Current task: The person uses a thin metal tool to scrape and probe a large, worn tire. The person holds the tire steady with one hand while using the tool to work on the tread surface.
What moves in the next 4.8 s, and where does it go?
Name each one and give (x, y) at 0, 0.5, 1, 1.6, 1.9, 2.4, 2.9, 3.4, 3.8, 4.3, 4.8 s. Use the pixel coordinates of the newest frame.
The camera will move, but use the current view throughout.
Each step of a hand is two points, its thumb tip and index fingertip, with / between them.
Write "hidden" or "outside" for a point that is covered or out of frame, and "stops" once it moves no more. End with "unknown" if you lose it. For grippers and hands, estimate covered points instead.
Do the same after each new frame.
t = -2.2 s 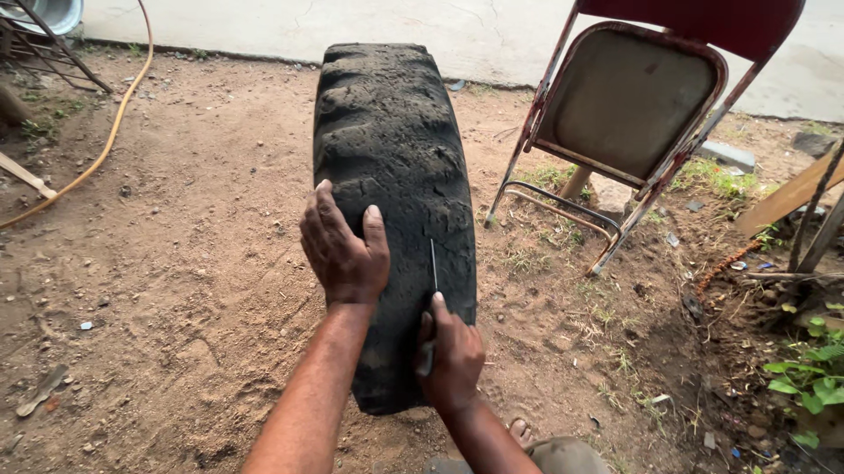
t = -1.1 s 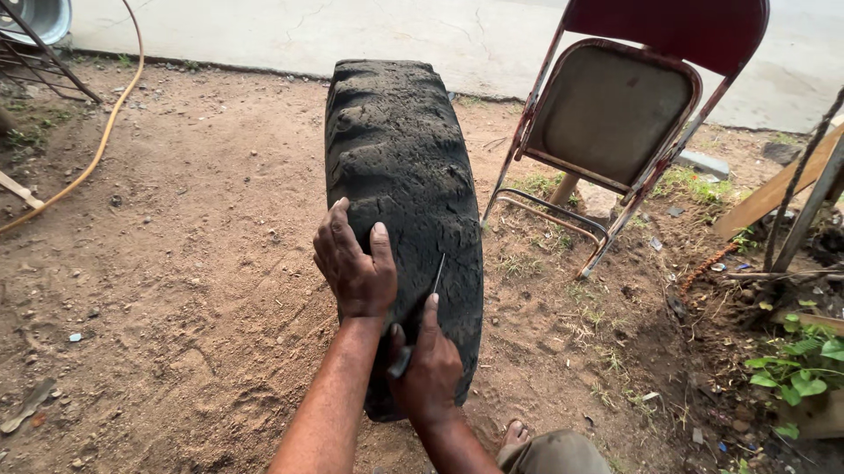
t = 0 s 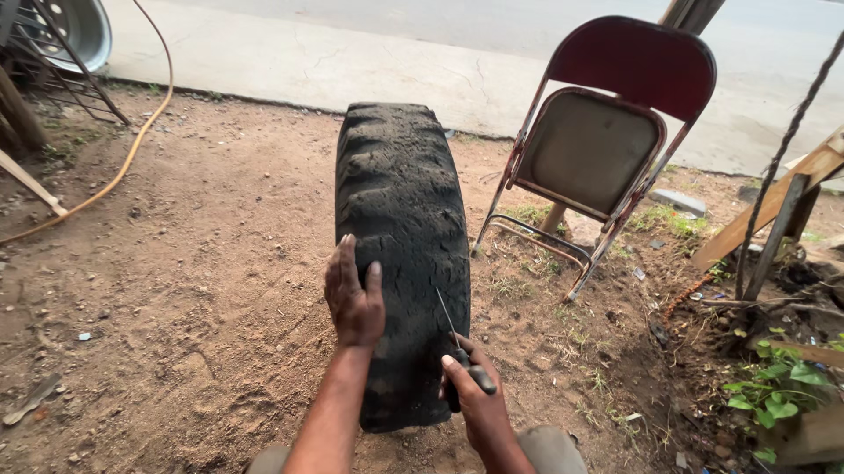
thin metal screwdriver-like tool: (458, 345) (448, 348) (449, 344) (472, 346) (446, 328) (424, 325) (405, 281) (401, 275) (369, 242) (353, 329) (394, 306)
large worn black tire: (402, 259) (418, 267) (418, 267) (418, 267) (413, 266) (411, 267) (408, 261) (401, 280) (400, 283) (401, 267) (403, 256)
left hand: (377, 262)/(348, 232) (466, 390)/(434, 356) (448, 370)/(447, 369) (403, 327)/(395, 319) (389, 293)/(354, 268) (388, 314)/(357, 285) (387, 297)/(361, 278) (387, 333)/(362, 319) (387, 359)/(365, 341) (380, 354)/(358, 337) (380, 309)/(357, 296)
right hand: (445, 361)/(451, 336) (443, 371)/(452, 322) (465, 401)/(446, 340) (466, 375)/(470, 342) (440, 347)/(443, 314) (426, 349)/(427, 313) (407, 292)/(411, 283) (419, 292)/(426, 286) (404, 255)/(414, 259) (384, 313)/(390, 319) (388, 323)/(397, 298)

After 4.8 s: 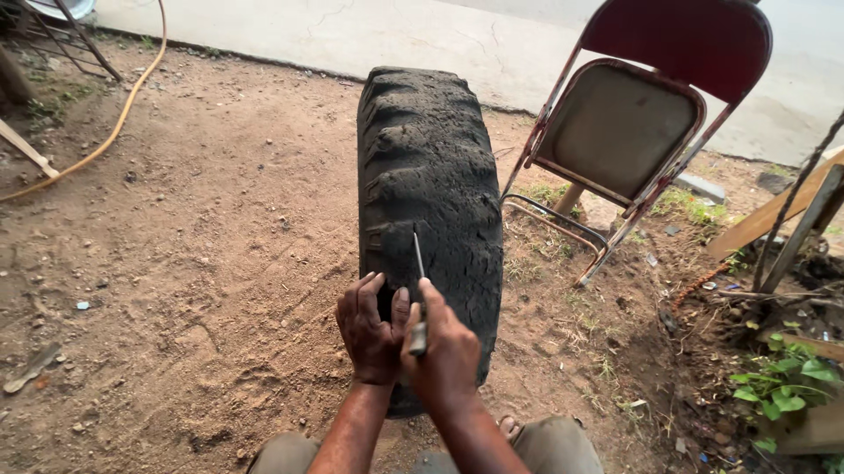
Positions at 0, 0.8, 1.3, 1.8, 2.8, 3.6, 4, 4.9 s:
thin metal screwdriver-like tool: (422, 290) (438, 206) (443, 206) (462, 264) (413, 198) (435, 285) (434, 286) (447, 214)
left hand: (404, 291)/(379, 277) (409, 304)/(388, 293) (408, 318)/(389, 303) (398, 302)/(377, 290) (415, 317)/(389, 296) (414, 289)/(387, 276) (403, 286)/(388, 272) (417, 336)/(397, 319)
right hand: (415, 307)/(426, 281) (455, 225)/(464, 222) (448, 213)/(454, 212) (461, 278)/(461, 268) (417, 202)/(429, 191) (428, 301)/(439, 293) (427, 299)/(437, 292) (450, 220)/(466, 214)

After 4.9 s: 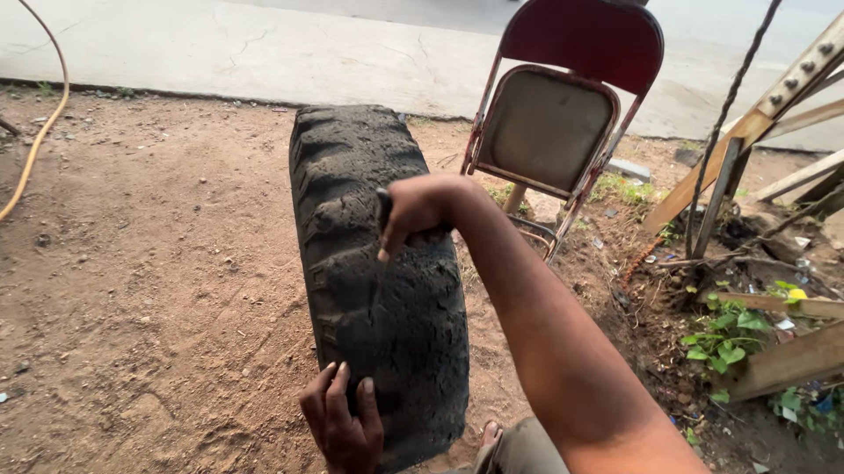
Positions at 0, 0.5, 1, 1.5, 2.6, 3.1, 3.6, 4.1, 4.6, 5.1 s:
thin metal screwdriver-like tool: (380, 253) (423, 290) (423, 299) (317, 258) (353, 301) (366, 306) (365, 306) (372, 398) (356, 299) (358, 299)
large worn black tire: (380, 279) (375, 282) (374, 277) (380, 299) (376, 295) (379, 301) (379, 303) (379, 295) (377, 312) (372, 298)
left hand: (368, 380)/(345, 366) (360, 370)/(339, 360) (355, 361)/(332, 348) (373, 368)/(340, 354) (373, 416)/(341, 402) (371, 425)/(339, 411) (374, 427)/(342, 414) (375, 421)/(340, 409) stops
right hand: (384, 259)/(399, 249) (426, 292)/(431, 293) (423, 301)/(426, 301) (350, 274)/(366, 278) (359, 308)/(370, 282) (369, 307)/(388, 288) (370, 302)/(386, 286) (395, 360)/(405, 382) (365, 316)/(381, 295) (362, 299)/(383, 272)

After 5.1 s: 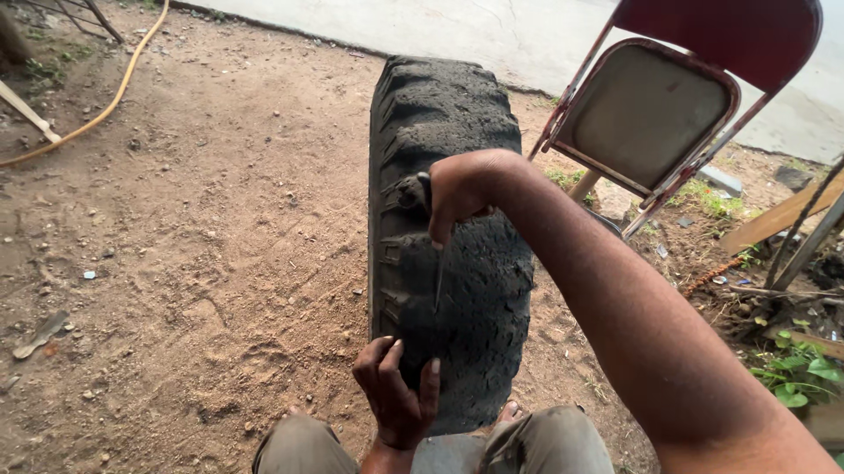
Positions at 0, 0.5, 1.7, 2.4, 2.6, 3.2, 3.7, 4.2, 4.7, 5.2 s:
thin metal screwdriver-like tool: (439, 246) (444, 244) (472, 243) (459, 278) (457, 279) (482, 205) (444, 263) (452, 272) (452, 281) (536, 323)
large worn black tire: (450, 250) (453, 258) (455, 229) stops
left hand: (434, 361)/(400, 343) (436, 358)/(401, 338) (425, 282)/(406, 276) (416, 272)/(408, 269) (414, 273)/(406, 271) (419, 283)/(411, 279) (419, 273)/(412, 271) (420, 270)/(411, 266) (417, 276)/(410, 267) (415, 286)/(403, 273)
right hand: (444, 247)/(469, 225) (444, 242)/(461, 226) (471, 258)/(471, 245) (453, 297)/(461, 269) (452, 305)/(461, 269) (496, 237)/(497, 237) (435, 285)/(451, 257) (453, 297)/(460, 262) (447, 309)/(458, 267) (538, 341)/(530, 314)

